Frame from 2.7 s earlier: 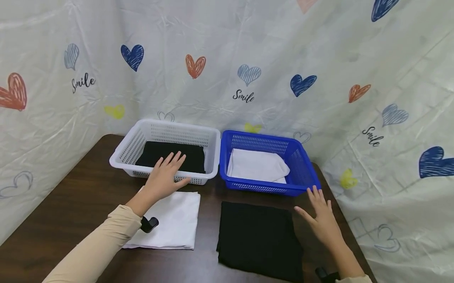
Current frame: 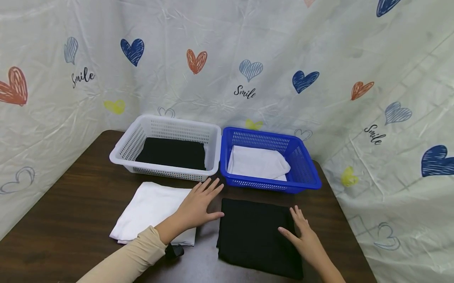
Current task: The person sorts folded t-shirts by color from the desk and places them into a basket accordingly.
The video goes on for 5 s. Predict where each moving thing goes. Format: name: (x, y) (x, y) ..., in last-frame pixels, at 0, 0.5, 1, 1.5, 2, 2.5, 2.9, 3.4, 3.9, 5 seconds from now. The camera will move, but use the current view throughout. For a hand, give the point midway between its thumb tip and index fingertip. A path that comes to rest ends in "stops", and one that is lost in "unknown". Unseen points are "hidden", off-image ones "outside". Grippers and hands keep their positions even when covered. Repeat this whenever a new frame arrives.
left hand: (229, 200) (233, 206) (232, 209) (232, 214) (232, 217) (231, 217) (232, 217) (231, 216) (233, 217) (235, 219)

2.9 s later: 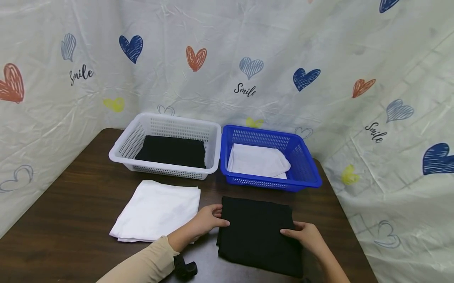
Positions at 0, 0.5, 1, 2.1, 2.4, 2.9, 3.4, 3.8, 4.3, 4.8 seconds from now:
folded black t-shirt: (259, 234) (259, 235) (259, 236) (259, 236) (257, 234) (253, 226) (246, 220) (242, 212) (239, 207) (234, 202)
left hand: (232, 215) (231, 215) (233, 216) (235, 218) (233, 215) (227, 207) (221, 203) (217, 195) (213, 189) (207, 183)
right hand: (293, 227) (292, 229) (291, 231) (291, 230) (290, 227) (285, 220) (282, 214) (278, 207) (274, 202) (272, 200)

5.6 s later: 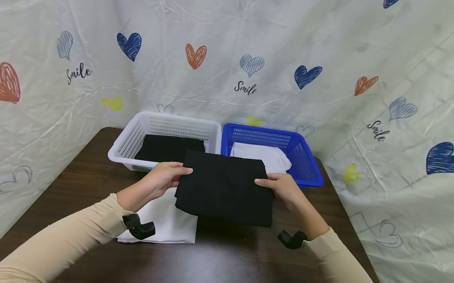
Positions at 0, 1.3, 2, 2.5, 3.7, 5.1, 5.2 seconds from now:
folded black t-shirt: (224, 187) (208, 169) (198, 160) (193, 152) (181, 137) (176, 138) (175, 139)
left hand: (197, 170) (180, 154) (173, 146) (168, 137) (159, 123) (154, 122) (154, 122)
right hand: (261, 183) (243, 163) (233, 155) (228, 145) (219, 129) (211, 129) (211, 131)

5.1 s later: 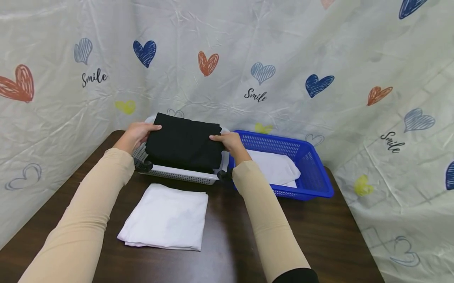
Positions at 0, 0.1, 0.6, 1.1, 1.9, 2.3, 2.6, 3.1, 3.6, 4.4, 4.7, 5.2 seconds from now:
folded black t-shirt: (185, 142) (184, 143) (185, 147) (183, 149) (183, 151) stops
left hand: (165, 126) (165, 126) (166, 131) (163, 135) (163, 138) (162, 139) (162, 140) (161, 140) (159, 140) (154, 138) (150, 138) (146, 144)
right hand: (220, 135) (220, 136) (219, 141) (216, 144) (214, 146) (214, 148) (214, 149) (215, 149) (217, 147) (220, 148) (224, 151) (232, 158)

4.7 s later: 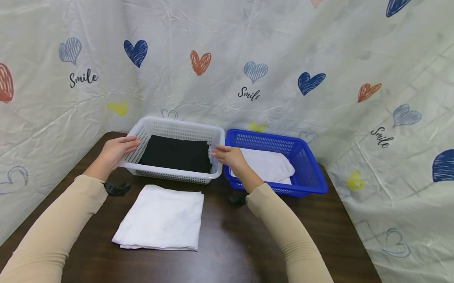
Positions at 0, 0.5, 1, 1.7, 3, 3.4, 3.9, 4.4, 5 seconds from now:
left hand: (144, 138) (139, 145) (131, 155) (124, 174) (127, 192) (131, 197) (136, 202) (139, 204) (142, 203)
right hand: (219, 150) (226, 157) (232, 168) (228, 188) (212, 208) (209, 208) (208, 211) (205, 210) (200, 210)

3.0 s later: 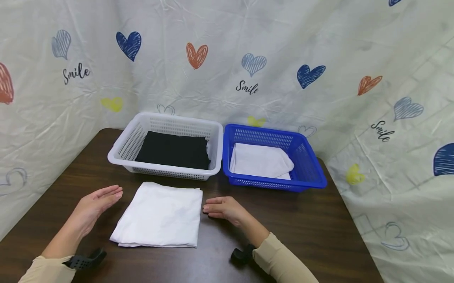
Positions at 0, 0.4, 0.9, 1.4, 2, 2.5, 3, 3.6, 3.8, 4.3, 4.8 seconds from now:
folded white t-shirt: (161, 215) (161, 215) (161, 215) (161, 215) (160, 216) (160, 216) (160, 216) (161, 216) (161, 216) (166, 213) (170, 211)
left hand: (124, 190) (128, 195) (133, 200) (137, 202) (140, 201) (140, 204) (142, 202) (141, 203) (142, 203) (145, 202) (148, 199)
right hand: (210, 205) (208, 205) (207, 208) (204, 207) (199, 207) (196, 207) (195, 206) (195, 206) (196, 206) (202, 204) (207, 202)

